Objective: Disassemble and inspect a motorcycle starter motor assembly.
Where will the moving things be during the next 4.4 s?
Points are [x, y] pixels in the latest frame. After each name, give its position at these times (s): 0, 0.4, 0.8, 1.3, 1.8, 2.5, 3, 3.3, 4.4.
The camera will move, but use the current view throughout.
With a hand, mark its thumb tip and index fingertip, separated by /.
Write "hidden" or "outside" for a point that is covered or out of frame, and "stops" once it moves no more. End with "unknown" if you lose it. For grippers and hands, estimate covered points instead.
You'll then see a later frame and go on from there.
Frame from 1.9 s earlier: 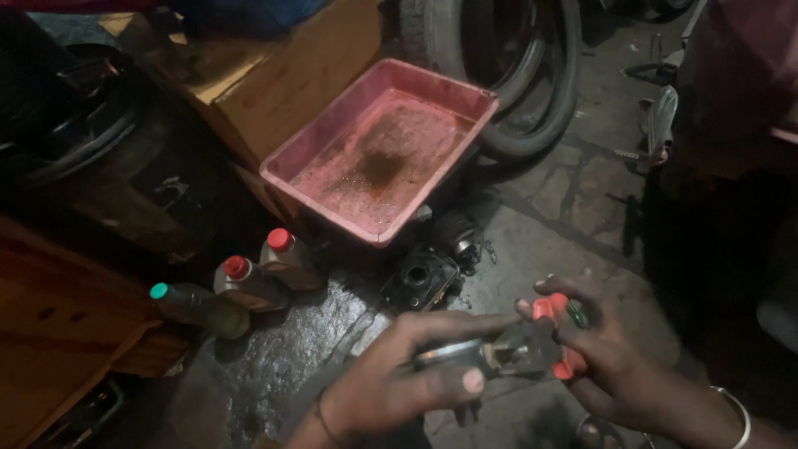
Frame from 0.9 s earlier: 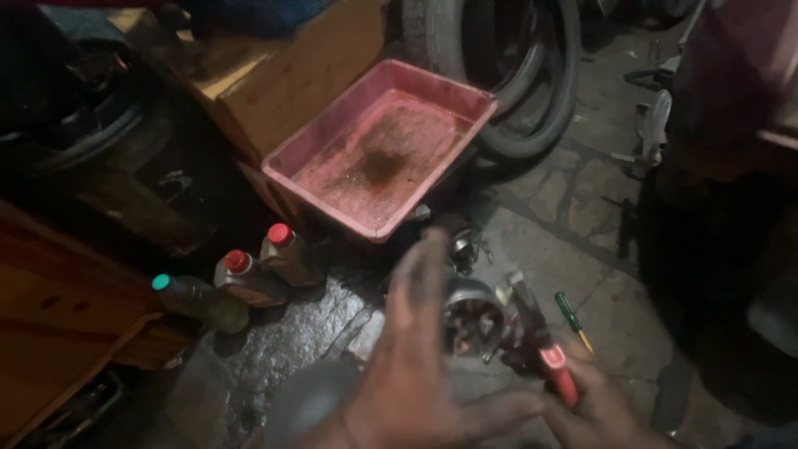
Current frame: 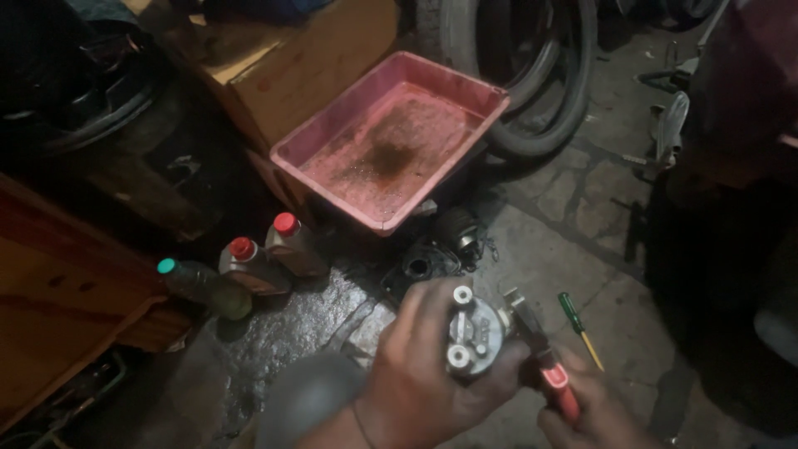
red-handled pliers: [545, 357] [540, 347] [490, 361] [474, 394] stops
round brush-holder end cap: [471, 334] [487, 300] [406, 239] [397, 284] [397, 282] [441, 286] [513, 299] [519, 311] [495, 316]
copper armature with splined shaft: hidden hidden [503, 321] [503, 321] [510, 311] [602, 317] [590, 321] [570, 331] [545, 329]
left hand: [519, 353]/[465, 278] [513, 315]/[469, 244] [396, 196]/[415, 217] [353, 252]/[381, 253] [361, 247]/[400, 254] [425, 246]/[447, 258] [475, 288]/[518, 255] [483, 300]/[509, 260] [474, 271]/[503, 268]
right hand: [544, 410]/[517, 367] [533, 404]/[512, 362] [493, 385]/[493, 379] [502, 347]/[519, 316] [493, 334]/[493, 322] [622, 305]/[601, 275] [631, 353]/[620, 312] [608, 369]/[591, 324] [583, 380]/[570, 343]

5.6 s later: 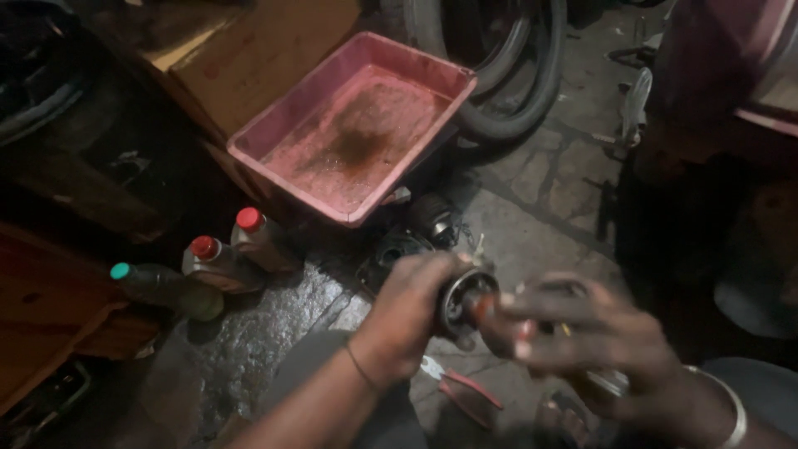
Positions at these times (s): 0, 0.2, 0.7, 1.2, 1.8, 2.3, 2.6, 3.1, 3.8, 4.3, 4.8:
round brush-holder end cap: [464, 299] [473, 320] [470, 295] [453, 281] [410, 257] [327, 275] [341, 267] [397, 271] [423, 258] [429, 266] [427, 267]
copper armature with splined shaft: [505, 322] [506, 343] [505, 307] [487, 292] [442, 255] [347, 286] [380, 268] [440, 283] [466, 271] [459, 270] [460, 277]
black cylindrical motor casing: [501, 339] [501, 339] [501, 339] [501, 339] [501, 339] [485, 346] [488, 238] [513, 288] [515, 279] [510, 281] [510, 293]
silver-collared front end cap: [506, 331] [506, 331] [506, 331] [506, 331] [506, 331] [487, 335] [515, 230] [569, 298] [572, 286] [579, 301] [571, 332]
left hand: [460, 261]/[482, 278] [469, 276]/[490, 294] [461, 260]/[482, 269] [467, 242]/[481, 261] [412, 225]/[427, 233] [310, 238]/[328, 245] [342, 226]/[345, 243] [411, 234]/[396, 243] [451, 244]/[420, 239] [446, 231]/[435, 239] [399, 226]/[421, 253]
right hand: [533, 375]/[523, 351] [547, 417]/[518, 392] [528, 361]/[522, 343] [506, 325]/[501, 297] [526, 285]/[506, 219] [478, 336]/[484, 319] [491, 256]/[499, 227] [513, 337]/[519, 254] [516, 303]/[530, 246] [513, 339]/[545, 241] [528, 358]/[528, 267]

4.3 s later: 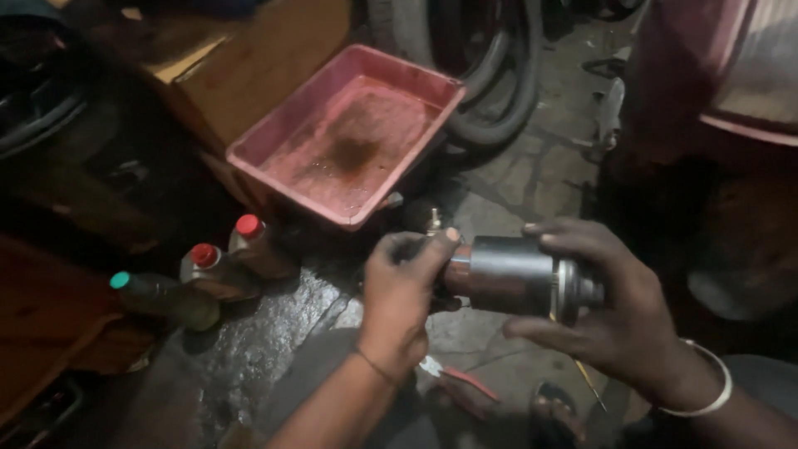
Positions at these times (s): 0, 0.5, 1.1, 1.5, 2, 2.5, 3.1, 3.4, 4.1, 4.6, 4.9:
round brush-holder end cap: [430, 266] [429, 267] [403, 256] [355, 278] [392, 296] [405, 283] [428, 292] [441, 294] [418, 270] [431, 260] [423, 257]
copper armature with splined shaft: [459, 269] [461, 275] [417, 276] [392, 276] [441, 296] [499, 320] hidden hidden [507, 309] [520, 311] [527, 313]
black cylindrical motor casing: [511, 276] [513, 287] [463, 287] [389, 282] [437, 312] [456, 301] [482, 312] [491, 315] [467, 287] [475, 275] [472, 281]
silver-collared front end cap: [576, 291] [571, 319] [559, 271] [490, 346] hidden hidden hidden hidden hidden hidden hidden
left hand: [447, 232]/[434, 241] [403, 228]/[422, 254] [416, 239]/[418, 232] [345, 251]/[371, 250] [395, 260]/[403, 261] [395, 260]/[413, 263] [431, 294]/[425, 269] [450, 313]/[432, 275] [426, 249]/[427, 248] [445, 234]/[432, 255] [440, 232]/[409, 247]
right hand: [515, 330]/[543, 238] [529, 348]/[528, 261] [528, 302]/[525, 237] [475, 366]/[487, 334] [435, 360]/[429, 279] [450, 353]/[460, 265] [471, 359]/[468, 273] [479, 367]/[482, 291] [479, 349]/[482, 259] [494, 260]/[475, 278] [509, 257]/[467, 293]

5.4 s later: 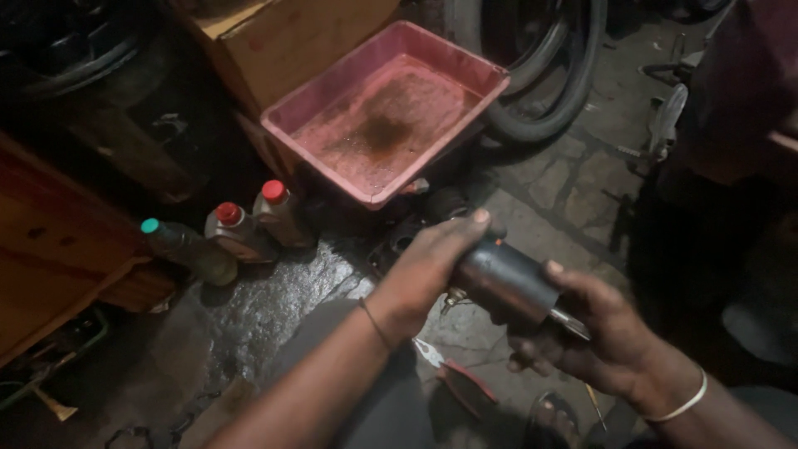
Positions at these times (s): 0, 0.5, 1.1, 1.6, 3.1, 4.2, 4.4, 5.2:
round brush-holder end cap: [466, 256] [473, 281] [471, 286] [482, 284] [466, 279] [451, 274] stops
copper armature with splined shaft: [569, 323] [580, 360] hidden hidden hidden [527, 319] [530, 322] hidden
black cylindrical motor casing: [511, 286] [521, 319] [523, 338] [546, 323] [517, 312] [492, 292] [495, 293] [501, 294]
left hand: [480, 219]/[499, 242] [487, 250]/[499, 255] [492, 276]/[510, 273] [496, 282]/[486, 228] [469, 228]/[474, 270] [450, 226]/[459, 257] [449, 225]/[458, 266] [448, 232]/[462, 244]
right hand: [553, 265]/[501, 300] [562, 296]/[505, 332] [573, 319]/[508, 356] [528, 382]/[547, 287] [535, 322]/[513, 324] [484, 328]/[492, 296] [490, 334]/[495, 291] [491, 341]/[501, 280]

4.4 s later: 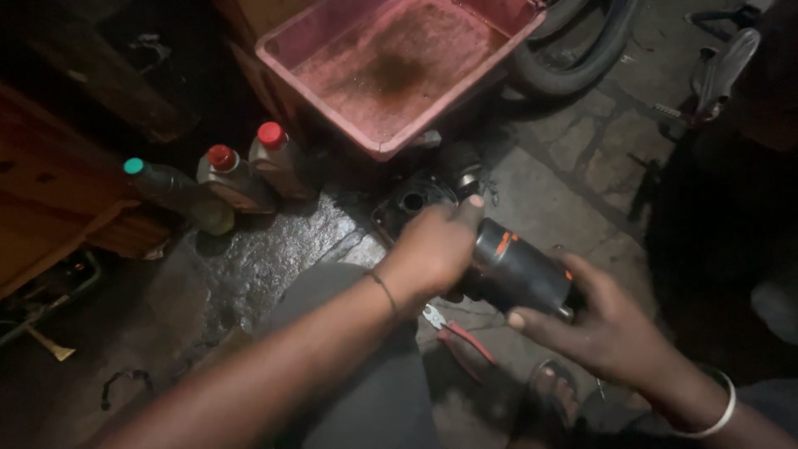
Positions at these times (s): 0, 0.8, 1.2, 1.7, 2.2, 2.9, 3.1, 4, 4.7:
round brush-holder end cap: [480, 252] [482, 251] [478, 251] [480, 253] [483, 260] [490, 264] [474, 232] [407, 237] [462, 247]
copper armature with splined shaft: [565, 312] hidden hidden hidden hidden hidden hidden [541, 256] [592, 273]
black cylindrical motor casing: [525, 277] [533, 278] [525, 276] [529, 277] [528, 289] [536, 292] [531, 270] [469, 249] [529, 266]
left hand: [480, 197]/[484, 243] [478, 204]/[490, 218] [468, 223]/[484, 226] [468, 217]/[482, 223] [475, 220]/[483, 226] [485, 218]/[486, 216] [517, 233]/[493, 225] [419, 204]/[462, 202] [481, 235]/[504, 208]
right hand: [517, 322]/[523, 274] [516, 329]/[531, 261] [508, 329]/[528, 259] [512, 325]/[522, 261] [513, 338]/[518, 263] [518, 340]/[520, 259] [523, 325]/[520, 244] [529, 284]/[541, 251] [719, 374]/outside

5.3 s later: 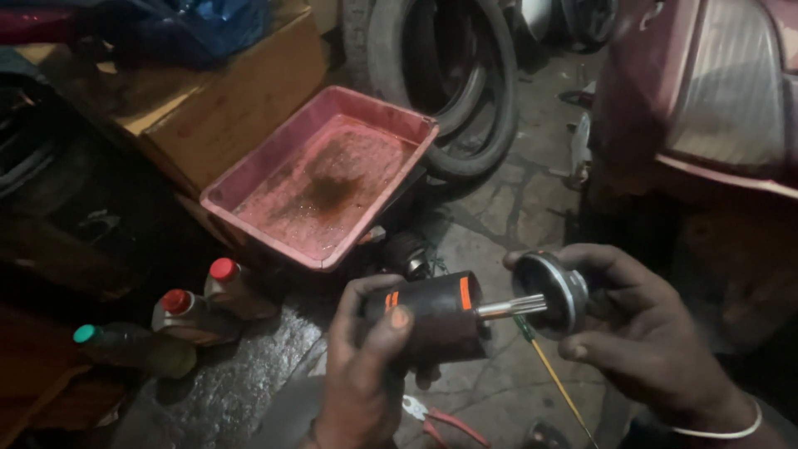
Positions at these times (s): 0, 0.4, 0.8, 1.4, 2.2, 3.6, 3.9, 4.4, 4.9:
round brush-holder end cap: [377, 324] [371, 323] [378, 324] [391, 322] [392, 337] hidden [437, 409] [442, 405] [402, 328]
copper armature with splined shaft: [494, 311] [490, 299] [530, 307] [524, 315] [516, 325] [384, 318] [385, 288] [386, 282] [469, 280]
black cylindrical motor casing: [436, 321] [437, 315] [443, 320] [444, 315] [444, 330] [448, 346] [441, 347] [436, 350] [419, 302]
silver-collared front end cap: [551, 294] [528, 291] [503, 313] [494, 311] [491, 326] [411, 331] [414, 310] [412, 305] [452, 287]
left hand: [397, 318]/[398, 283] [412, 318]/[391, 286] [414, 325]/[397, 289] [404, 291]/[420, 292] [399, 303]/[414, 301] [433, 315]/[476, 351] [437, 332]/[473, 354] [436, 313]/[475, 361] [389, 275]/[414, 284]
right hand: [565, 345]/[550, 257] [531, 345]/[519, 269] [502, 369]/[497, 286] [500, 360]/[488, 288] [493, 382]/[475, 286] [403, 400]/[425, 286] [404, 383]/[425, 273] [437, 397]/[418, 273] [450, 344]/[447, 267]

